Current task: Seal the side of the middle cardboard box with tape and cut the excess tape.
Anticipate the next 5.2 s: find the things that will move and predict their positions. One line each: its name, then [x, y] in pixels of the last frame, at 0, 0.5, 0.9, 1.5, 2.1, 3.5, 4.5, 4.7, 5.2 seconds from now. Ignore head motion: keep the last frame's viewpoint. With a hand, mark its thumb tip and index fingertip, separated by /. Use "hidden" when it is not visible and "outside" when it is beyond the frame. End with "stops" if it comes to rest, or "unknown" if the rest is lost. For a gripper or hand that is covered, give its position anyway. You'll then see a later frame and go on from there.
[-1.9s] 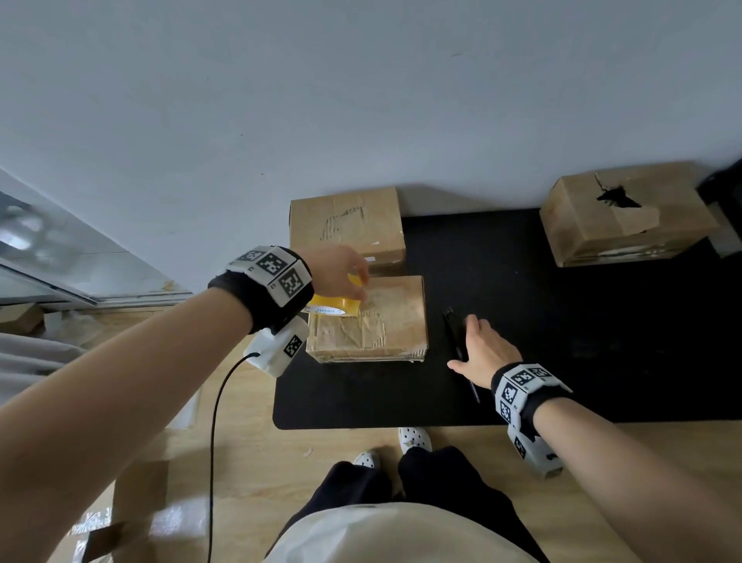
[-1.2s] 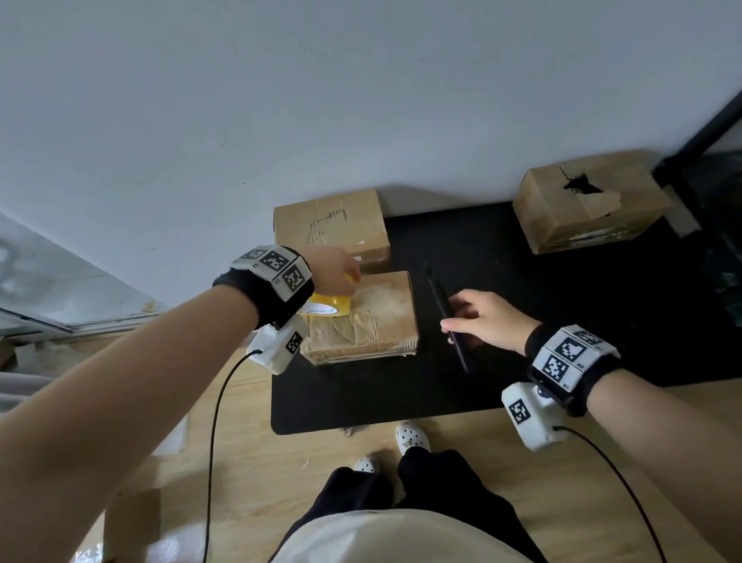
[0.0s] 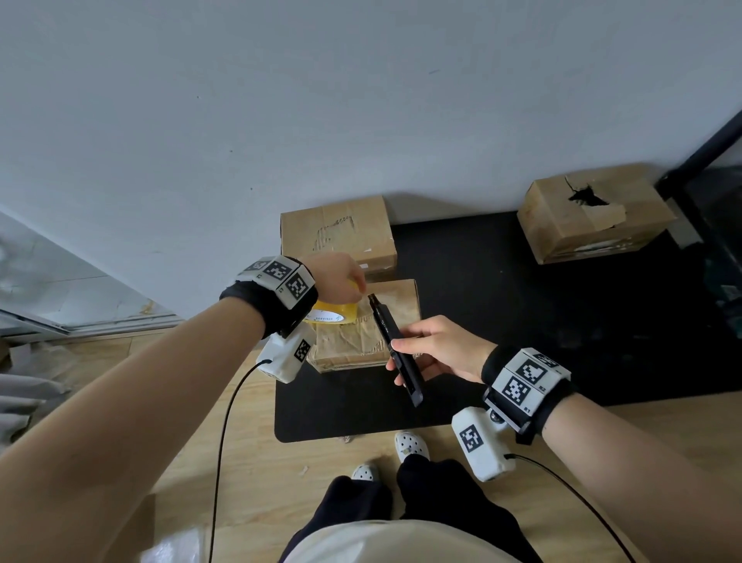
yellow tape roll: [333, 310] [332, 310] [326, 309] [277, 316] [268, 336] [277, 352] stops
black utility knife: [397, 349] [391, 354] [387, 353] [431, 328] [452, 342] hidden hidden hidden [449, 354]
small taped cardboard box: [363, 326] [363, 326] [363, 326] [363, 326] [363, 326] [366, 316] [362, 321] [367, 319] [425, 287]
left hand: [359, 290]/[367, 294] [359, 288]/[364, 291] [357, 288]/[361, 290] [302, 279]/[293, 280] [286, 338]/[283, 337] [366, 330]/[350, 292] [332, 325]/[311, 315] [335, 334]/[315, 313] [379, 299]/[367, 273]
right hand: [393, 345]/[387, 352] [386, 347]/[385, 360] [381, 346]/[380, 362] [423, 323]/[417, 317] [445, 345]/[460, 333] [384, 332]/[396, 285] [387, 339]/[410, 305] [397, 338]/[410, 310] [464, 314]/[486, 283]

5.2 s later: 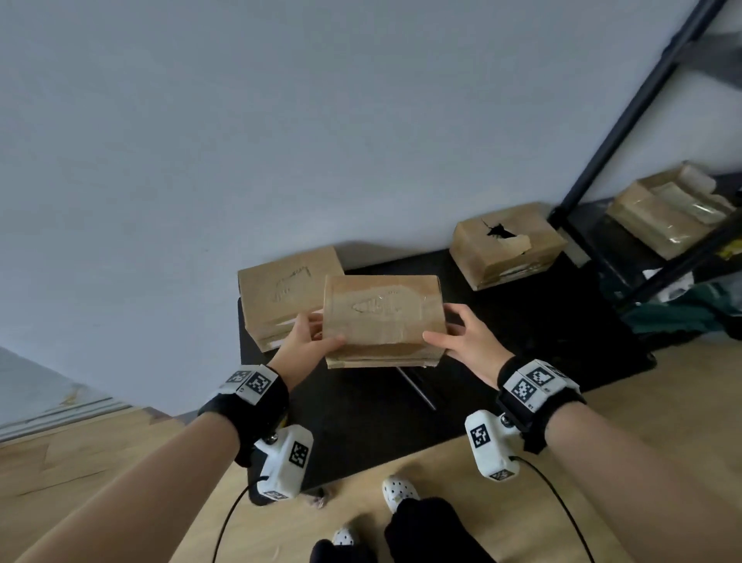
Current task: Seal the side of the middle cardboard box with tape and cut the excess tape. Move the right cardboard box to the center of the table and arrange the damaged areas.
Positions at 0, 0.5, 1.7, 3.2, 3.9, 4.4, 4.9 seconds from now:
small taped cardboard box: [384, 319] [421, 279] [407, 269] stops
cardboard box with torn top: [507, 245] [507, 245] [507, 245] [547, 220] [446, 303] [349, 393] [345, 372]
left hand: [344, 336]/[330, 315] [395, 294]/[385, 281] [445, 284]/[435, 281] [516, 239]/[502, 233] [386, 313]/[375, 308] [305, 419]/[286, 401] [320, 408]/[282, 386]
right hand: [420, 338]/[434, 310] [456, 292]/[460, 268] [499, 287]/[502, 285] [582, 204]/[573, 197] [513, 282]/[504, 262] [406, 382]/[402, 348] [393, 373]/[392, 335]

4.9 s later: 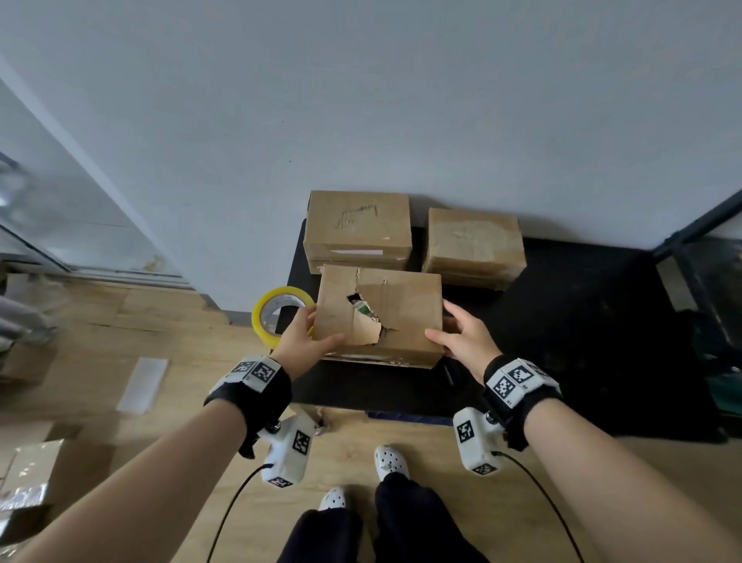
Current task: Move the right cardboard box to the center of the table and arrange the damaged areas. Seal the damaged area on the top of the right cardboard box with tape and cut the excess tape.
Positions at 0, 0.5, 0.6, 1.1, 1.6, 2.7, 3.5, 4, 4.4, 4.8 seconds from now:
yellow tape roll: [283, 317] [283, 317] [283, 317] [283, 317] [283, 317] [283, 317] [279, 316] [271, 321] [283, 310] [302, 313]
cardboard box with torn top: [379, 315] [374, 311] [373, 310] [370, 311] [386, 305] [390, 302] [381, 305] stops
left hand: [345, 336]/[317, 306] [343, 351]/[363, 324] [338, 349]/[363, 321] [313, 353]/[363, 322] [336, 351]/[380, 322] [375, 336]/[383, 295] [306, 345]/[296, 302] [275, 331]/[274, 324] [272, 311]/[268, 312] [291, 313]/[292, 315]
right hand: [424, 332]/[436, 298] [395, 339]/[405, 291] [391, 338]/[412, 291] [397, 344]/[409, 302] [381, 336]/[382, 297] [426, 320]/[428, 287] [393, 355]/[383, 310] [386, 354]/[376, 306] [368, 334]/[361, 300] [316, 306]/[318, 277]

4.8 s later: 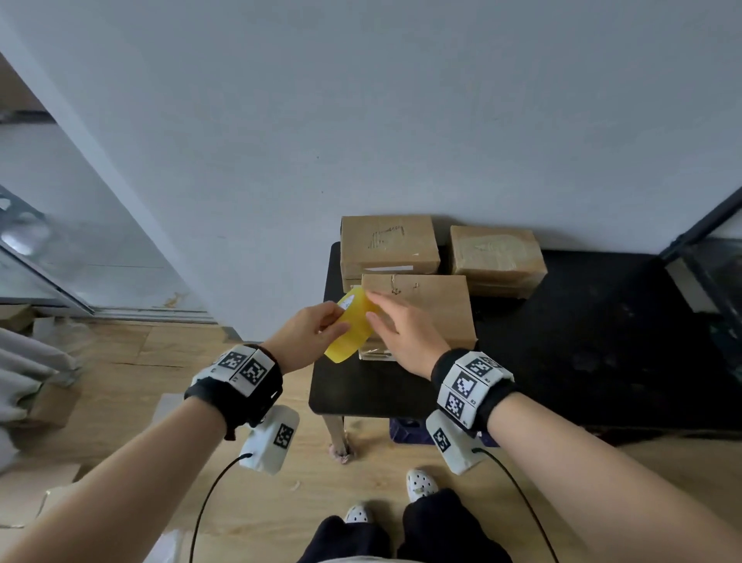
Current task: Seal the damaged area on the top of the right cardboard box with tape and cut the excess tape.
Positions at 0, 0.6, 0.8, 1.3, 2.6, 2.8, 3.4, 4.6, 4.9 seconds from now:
yellow tape roll: [350, 324] [366, 330] [368, 336] [359, 354] [335, 353] [332, 345] [323, 326] [324, 321] [330, 320]
left hand: [347, 321]/[345, 323] [370, 317]/[366, 322] [371, 322]/[367, 327] [367, 331]/[357, 337] [350, 352]/[327, 357] [351, 341]/[324, 347] [352, 315]/[351, 312] [359, 309]/[357, 304] [363, 309]/[364, 306]
right hand: [370, 313]/[367, 288] [382, 320]/[384, 303] [394, 316]/[388, 307] [395, 325]/[386, 325] [416, 314]/[417, 312] [429, 310]/[429, 308] [447, 319]/[450, 320] [395, 342]/[407, 301] [384, 359]/[390, 313]

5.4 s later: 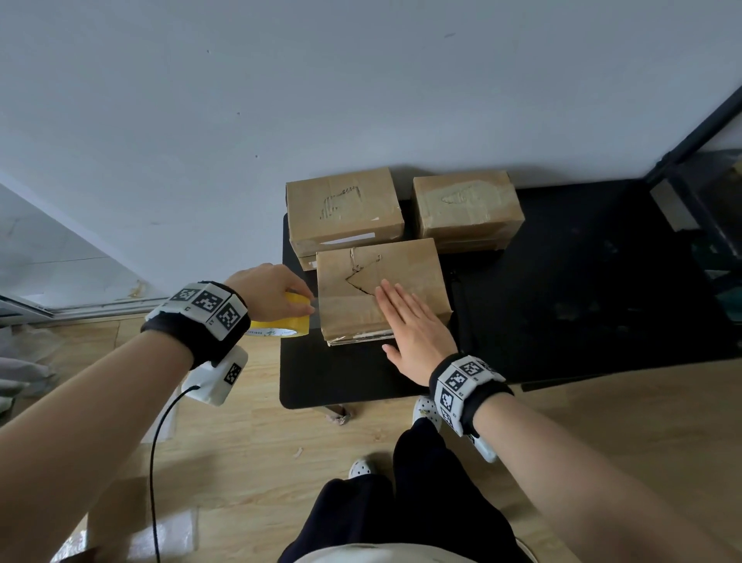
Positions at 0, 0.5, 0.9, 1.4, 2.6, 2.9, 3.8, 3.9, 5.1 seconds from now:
yellow tape roll: [279, 317] [281, 321] [280, 321] [280, 320] [284, 330] [285, 329] [284, 334] [284, 333] [275, 345]
black utility knife: [460, 310] [460, 310] [460, 310] [459, 300] [391, 346] [383, 356] [450, 321] [477, 309] hidden
left hand: [315, 300]/[314, 293] [317, 299]/[320, 295] [317, 299]/[321, 294] [312, 299]/[322, 296] [308, 309]/[323, 302] [309, 310]/[326, 305] [306, 313]/[324, 309] [307, 313]/[324, 308] [298, 324]/[313, 316]
right hand: [382, 344]/[380, 288] [367, 345]/[352, 297] [396, 342]/[386, 287] [455, 316]/[466, 301] [388, 347]/[386, 351] [381, 354]/[377, 360] [451, 330]/[442, 324] [471, 319]/[470, 312] [360, 345]/[343, 313]

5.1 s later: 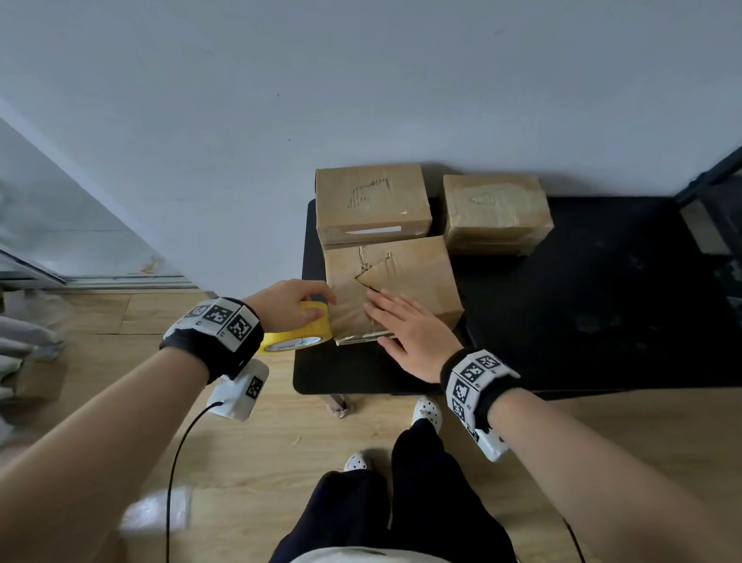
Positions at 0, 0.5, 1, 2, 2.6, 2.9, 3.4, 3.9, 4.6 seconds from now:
yellow tape roll: [297, 327] [289, 346] [261, 332] [285, 320] [264, 312] stops
left hand: [321, 309]/[337, 302] [315, 317]/[330, 312] [290, 306]/[308, 299] [316, 298]/[284, 314] [289, 300]/[299, 288] [280, 304]/[296, 294] [282, 304]/[295, 296] [281, 298]/[295, 290] [293, 299]/[296, 291]
right hand: [380, 336]/[366, 302] [364, 353]/[351, 306] [360, 357]/[345, 308] [385, 276]/[384, 275] [403, 272]/[407, 274] [394, 276]/[399, 280] [392, 281]/[397, 285] [390, 282]/[414, 280] [328, 328]/[336, 281]

